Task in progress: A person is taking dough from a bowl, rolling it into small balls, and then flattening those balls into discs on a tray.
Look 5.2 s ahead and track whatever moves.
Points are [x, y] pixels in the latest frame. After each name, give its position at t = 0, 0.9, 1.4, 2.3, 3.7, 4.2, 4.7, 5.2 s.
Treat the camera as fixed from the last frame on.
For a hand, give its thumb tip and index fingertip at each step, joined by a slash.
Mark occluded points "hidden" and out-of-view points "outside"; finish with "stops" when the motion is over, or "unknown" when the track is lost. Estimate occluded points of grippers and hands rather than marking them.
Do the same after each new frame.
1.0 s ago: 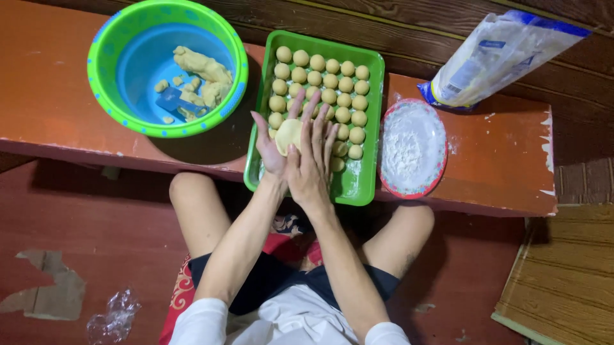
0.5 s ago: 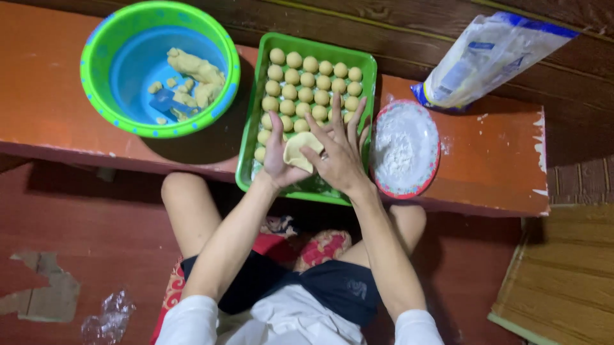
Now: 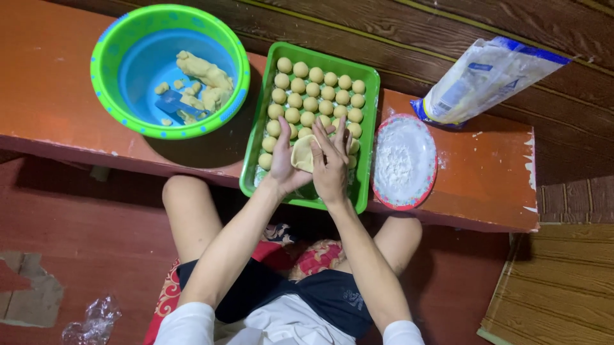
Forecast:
pale piece of dough: [305, 153] [310, 168] [299, 153] [292, 147] [289, 150] [298, 160] [300, 155] [295, 154]
left hand: [281, 116]/[341, 136] [290, 119]/[343, 150] [262, 117]/[313, 113] [246, 117]/[308, 110] [251, 116]/[311, 104] [276, 117]/[324, 128] [263, 123]/[319, 102] [243, 128]/[304, 97]
right hand: [281, 153]/[284, 124] [307, 156]/[296, 143] [293, 171]/[295, 141] [294, 163]/[305, 148] [289, 166]/[288, 149] [298, 156]/[298, 144] [302, 163]/[314, 151] [295, 149]/[313, 148]

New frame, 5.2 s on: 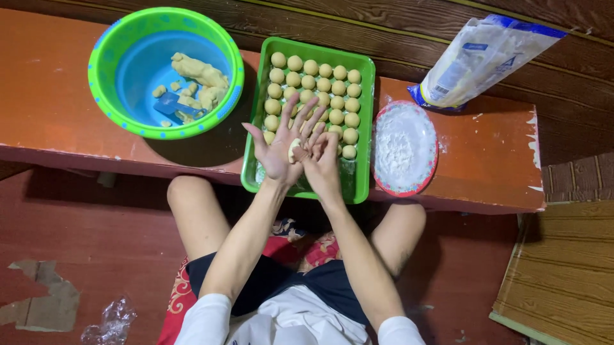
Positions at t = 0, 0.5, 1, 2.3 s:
left hand: [241, 127]/[299, 93] [239, 123]/[289, 97] [245, 120]/[303, 98] [300, 121]/[321, 110]
right hand: [294, 146]/[312, 144] [284, 159]/[293, 143] [284, 157]/[297, 144] [293, 145]/[316, 131]

